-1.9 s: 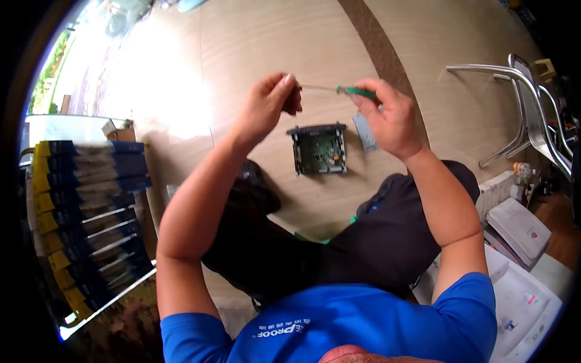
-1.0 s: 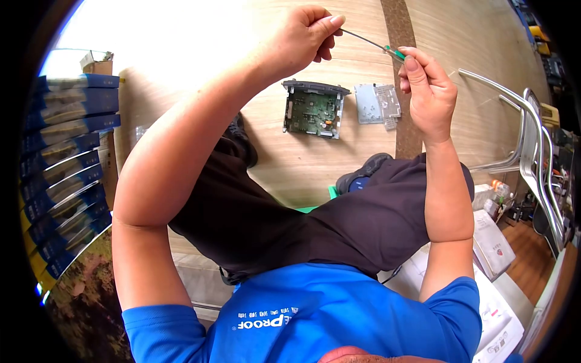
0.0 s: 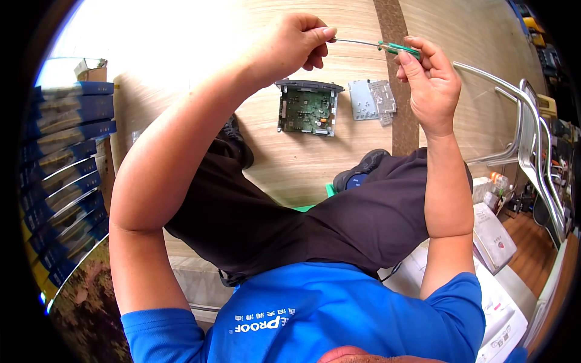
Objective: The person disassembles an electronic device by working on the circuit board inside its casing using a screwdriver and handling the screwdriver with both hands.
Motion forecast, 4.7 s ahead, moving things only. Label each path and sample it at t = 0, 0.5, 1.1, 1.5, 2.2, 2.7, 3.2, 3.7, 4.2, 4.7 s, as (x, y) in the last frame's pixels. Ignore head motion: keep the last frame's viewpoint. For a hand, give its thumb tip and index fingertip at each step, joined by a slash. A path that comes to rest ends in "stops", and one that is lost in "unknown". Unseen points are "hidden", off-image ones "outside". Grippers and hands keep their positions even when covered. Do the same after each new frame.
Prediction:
left hand: (333, 30)/(330, 44) (331, 25)/(334, 33) (325, 11)/(323, 17) (324, 12)/(323, 14) (328, 23)/(326, 21) (328, 20)/(325, 27) (326, 21)/(326, 18) (327, 20)/(327, 25) (331, 27)/(327, 27) (333, 29)/(330, 30)
right hand: (402, 55)/(403, 42) (407, 53)/(408, 41) (398, 54)/(393, 46) (399, 52)/(391, 50) (409, 51)/(396, 47) (409, 51)/(398, 46) (408, 53)/(397, 43) (408, 52)/(397, 45) (410, 51)/(402, 41) (409, 51)/(402, 43)

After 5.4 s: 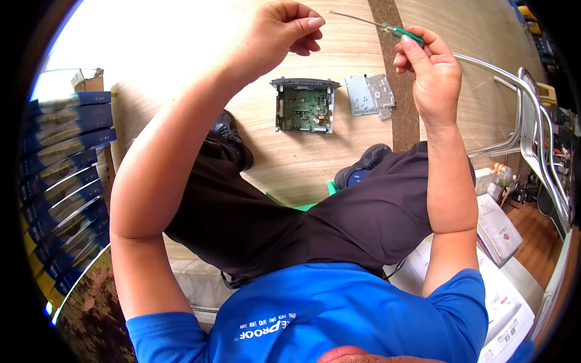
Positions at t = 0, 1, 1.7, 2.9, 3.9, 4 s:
green-handled screwdriver: (385, 27) (379, 36) (377, 38) (369, 30) (375, 31) (375, 31)
left hand: (318, 22)/(317, 27) (321, 24)/(321, 41) (319, 22)/(320, 41) (312, 9)/(309, 17) (317, 18)/(316, 20) (318, 19)/(316, 21)

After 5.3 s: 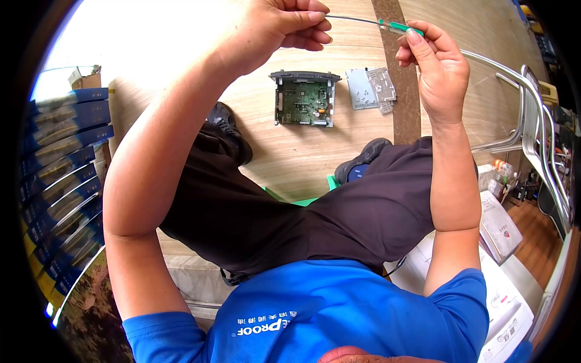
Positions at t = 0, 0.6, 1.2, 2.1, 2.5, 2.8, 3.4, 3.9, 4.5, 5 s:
green-handled screwdriver: (381, 24) (381, 24) (381, 24) (379, 26) (378, 26) (379, 26) (380, 26) (381, 27) (329, 96) hidden
left hand: (318, 12)/(321, 13) (320, 14)/(321, 14) (322, 16)/(321, 17) (319, 12)/(320, 14) (323, 15)/(322, 16) (323, 17)/(323, 15) (322, 16)/(324, 19) (319, 15)/(320, 22) (284, 42)/(282, 43) (278, 48)/(275, 49)
right hand: (413, 36)/(408, 24) (414, 37)/(408, 26) (409, 38)/(406, 22) (407, 37)/(403, 27) (408, 38)/(401, 25) (410, 37)/(403, 25) (411, 37)/(404, 25) (411, 38)/(405, 27) (331, 95)/(331, 90) (318, 93)/(316, 87)

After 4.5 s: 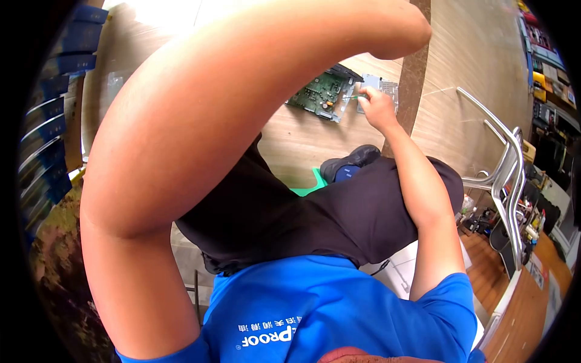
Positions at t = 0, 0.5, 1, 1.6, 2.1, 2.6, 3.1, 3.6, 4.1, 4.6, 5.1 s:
green-handled screwdriver: (358, 96) hidden hidden hidden hidden hidden (375, 65) (469, 76) (472, 80) stops
left hand: (383, 40)/(376, 38) (375, 42)/(369, 40) (374, 42)/(368, 39) (372, 42)/(367, 38) (371, 39)/(366, 35) (372, 37)/(367, 33) (370, 35)/(366, 29) (421, 21)/(415, 31) (430, 30)/(424, 47) (432, 36)/(426, 44) (428, 32)/(419, 44)
right hand: (361, 96)/(361, 91) (342, 88)/(342, 81) (340, 90)/(340, 84) (340, 86)/(339, 81) (341, 85)/(340, 79) (342, 83)/(342, 78) (393, 75)/(392, 67) (497, 119)/(508, 114) (497, 120)/(505, 114) (500, 120)/(510, 112) (500, 120)/(508, 110)

